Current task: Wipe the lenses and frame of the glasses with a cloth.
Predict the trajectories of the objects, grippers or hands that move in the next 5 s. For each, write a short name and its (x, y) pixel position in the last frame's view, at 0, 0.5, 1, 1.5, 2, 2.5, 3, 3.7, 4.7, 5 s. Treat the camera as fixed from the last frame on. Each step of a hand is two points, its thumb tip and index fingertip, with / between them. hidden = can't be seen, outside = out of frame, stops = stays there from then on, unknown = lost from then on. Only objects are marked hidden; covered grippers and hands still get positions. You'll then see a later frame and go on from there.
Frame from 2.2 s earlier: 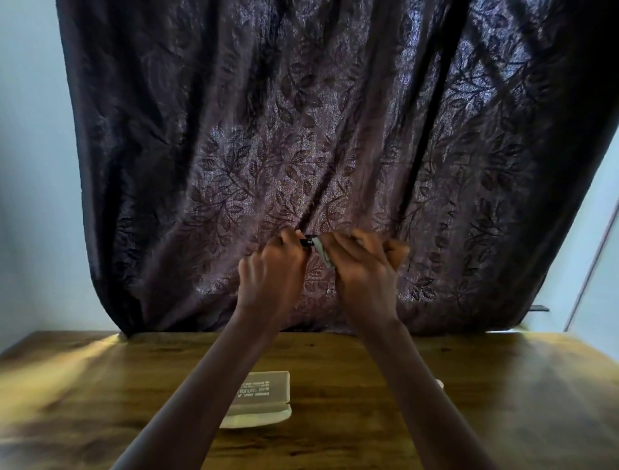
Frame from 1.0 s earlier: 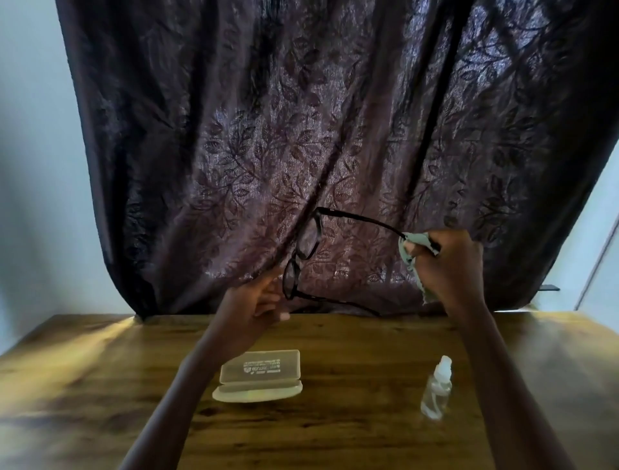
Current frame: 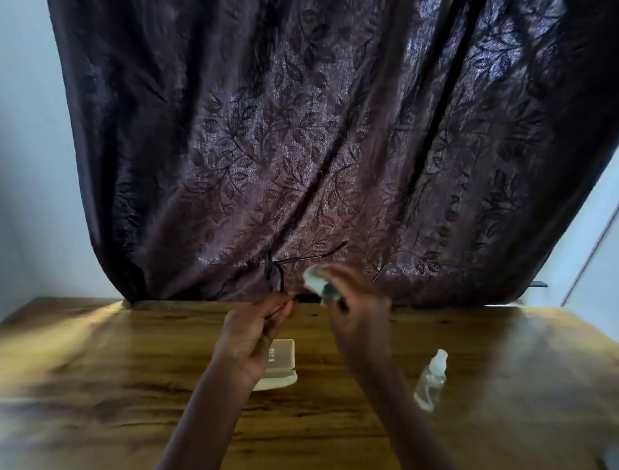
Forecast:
black-framed glasses: (282, 273) (269, 255) (275, 248) (289, 229) (298, 222) (289, 191) (290, 179) (295, 183) (294, 184) (283, 189)
light green cleaning cloth: (319, 283) (277, 285) (367, 255) (311, 250) (372, 232) (345, 204) (364, 197) (393, 187) (316, 233) (361, 208)
left hand: (291, 298)/(292, 295) (278, 282)/(280, 282) (283, 273)/(279, 274) (300, 254)/(302, 255) (296, 228)/(297, 231) (285, 198)/(287, 198) (302, 193)/(300, 193) (301, 197)/(301, 196) (303, 200)/(304, 200) (280, 199)/(284, 201)
right hand: (317, 281)/(316, 265) (308, 291)/(286, 272) (397, 260)/(379, 238) (321, 261)/(314, 241) (380, 248)/(372, 227) (361, 219)/(345, 200) (327, 210)/(314, 195) (344, 212)/(337, 199) (316, 215)/(315, 203) (375, 216)/(366, 201)

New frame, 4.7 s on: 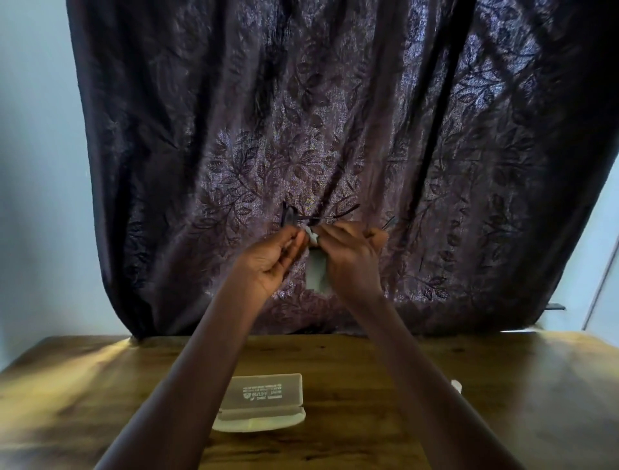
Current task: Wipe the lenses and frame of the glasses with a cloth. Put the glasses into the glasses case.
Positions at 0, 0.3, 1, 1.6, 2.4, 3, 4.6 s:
black-framed glasses: (294, 217) (282, 222) (292, 217) (279, 235) (312, 316) (323, 404) (310, 456)
light green cleaning cloth: (315, 264) (358, 237) (336, 268) (390, 262) outside outside outside
left hand: (303, 232)/(304, 232) (281, 232)/(285, 234) (302, 233)/(303, 236) (281, 247)/(280, 248) (277, 335)/(269, 332) (270, 385)/(280, 369) (279, 444)/(285, 439)
right hand: (316, 246)/(315, 234) (374, 244)/(364, 230) (328, 246)/(332, 235) (408, 234)/(391, 227) (446, 469)/(425, 452) (403, 357)/(386, 378) (367, 428)/(371, 413)

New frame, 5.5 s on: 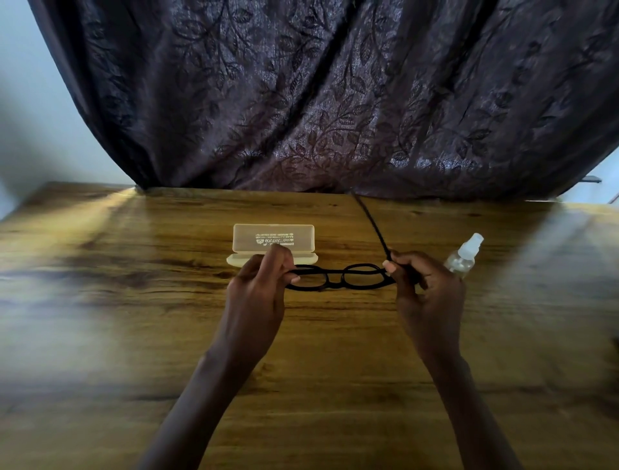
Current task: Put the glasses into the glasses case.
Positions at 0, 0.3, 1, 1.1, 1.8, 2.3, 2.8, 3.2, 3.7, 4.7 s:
black-framed glasses: (336, 277) (330, 275) (340, 262) (340, 266) (266, 310) (266, 310) (262, 310) (266, 252) (266, 223) (271, 256)
left hand: (294, 272)/(293, 260) (295, 265)/(289, 260) (294, 249)/(286, 248) (292, 257)/(290, 251) (252, 242)/(257, 242) (244, 331)/(243, 295) (241, 349)/(246, 322) (230, 270)/(235, 259) (226, 218)/(232, 226) (239, 251)/(234, 254)
right hand: (388, 263)/(385, 250) (380, 273)/(367, 267) (379, 258)/(378, 239) (381, 256)/(377, 247) (320, 234)/(318, 228) (310, 316)/(291, 285) (304, 301)/(299, 291) (318, 246)/(313, 237) (313, 222)/(308, 217) (309, 244)/(311, 247)

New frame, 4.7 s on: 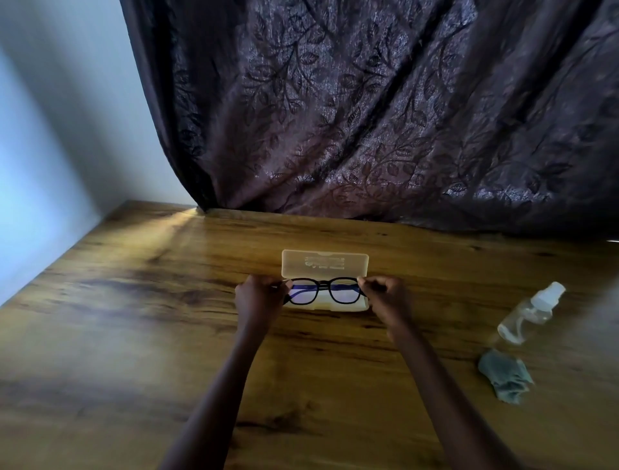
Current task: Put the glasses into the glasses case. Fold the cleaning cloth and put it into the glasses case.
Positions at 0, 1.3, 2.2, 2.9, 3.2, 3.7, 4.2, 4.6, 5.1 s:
black-framed glasses: (323, 290) (318, 290) (401, 318) (402, 311) stops
light green cleaning cloth: (505, 375) (505, 375) (505, 375) (505, 375) (505, 375) (507, 377) (514, 327) (476, 370) (456, 379)
translucent plastic glasses case: (325, 279) (319, 279) (405, 308) (408, 303) (408, 301) (414, 299) stops
left hand: (288, 278)/(283, 281) (298, 303)/(286, 284) (378, 330)/(360, 306) (375, 323)/(354, 299) (373, 319)/(351, 297) (364, 310)/(335, 283) (484, 368)/(457, 301) (437, 346)/(438, 324) (432, 330)/(431, 329)
right hand: (358, 276)/(359, 279) (342, 289)/(360, 277) (432, 318)/(437, 305) (436, 316)/(439, 301) (438, 313)/(441, 297) (490, 366)/(501, 349) (506, 306)/(495, 308) (457, 320)/(445, 333) (434, 345)/(437, 335)

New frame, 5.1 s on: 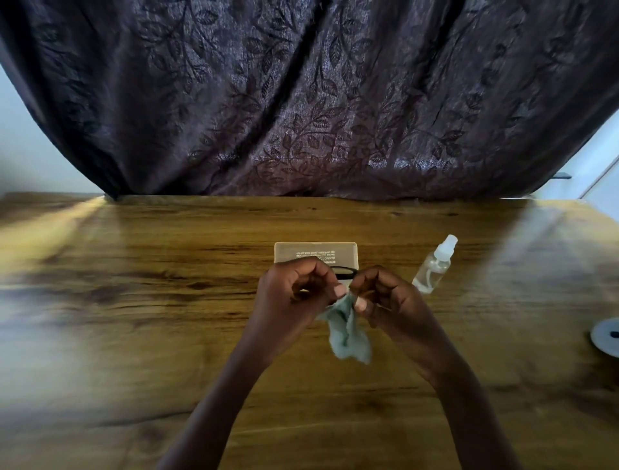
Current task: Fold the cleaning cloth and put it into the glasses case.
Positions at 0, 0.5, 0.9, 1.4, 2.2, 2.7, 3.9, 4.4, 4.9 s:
light green cleaning cloth: (346, 327) (355, 332) (347, 343) (324, 311) (316, 314) (322, 155) (310, 75) (323, 70) (322, 88)
left hand: (343, 289)/(341, 288) (345, 287)/(346, 291) (350, 286)/(349, 287) (307, 265)/(308, 261) (288, 286)/(281, 265) (266, 102)/(268, 93) outside outside (273, 13)/(309, 18)
right hand: (346, 303)/(349, 293) (357, 292)/(361, 305) (358, 292)/(351, 288) (360, 309)/(351, 309) (362, 313)/(363, 300) (390, 132)/(391, 112) (358, 5)/outside (402, 25)/(377, 29) (371, 21)/(366, 33)

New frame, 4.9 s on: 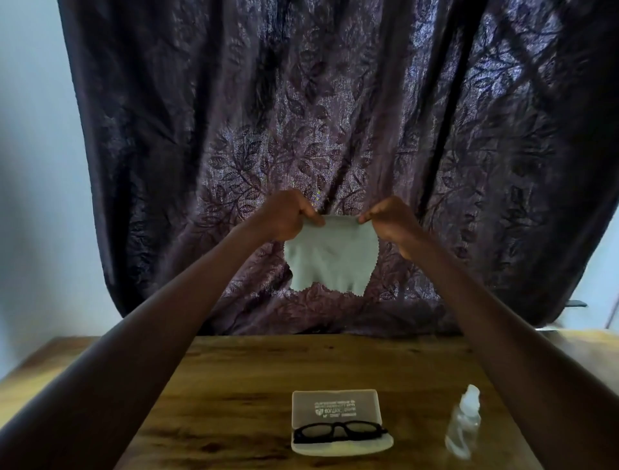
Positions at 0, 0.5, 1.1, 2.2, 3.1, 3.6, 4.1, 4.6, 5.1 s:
light green cleaning cloth: (332, 254) (321, 278) (321, 263) (322, 259) (335, 245) (341, 244) (328, 222) (339, 239) (342, 241)
left hand: (295, 216)/(320, 215) (323, 228)/(324, 229) (332, 229)/(331, 212) (316, 223)/(328, 195) (319, 214)/(329, 216) (338, 251)/(342, 231) (324, 231)/(324, 207) (315, 223)/(323, 198) (315, 227)/(323, 223)
right hand: (364, 213)/(362, 218) (338, 233)/(331, 227) (351, 232)/(334, 207) (339, 236)/(341, 222) (342, 209)/(336, 207) (349, 205)/(345, 204) (330, 237)/(330, 195) (355, 218)/(352, 208) (362, 225)/(356, 217)

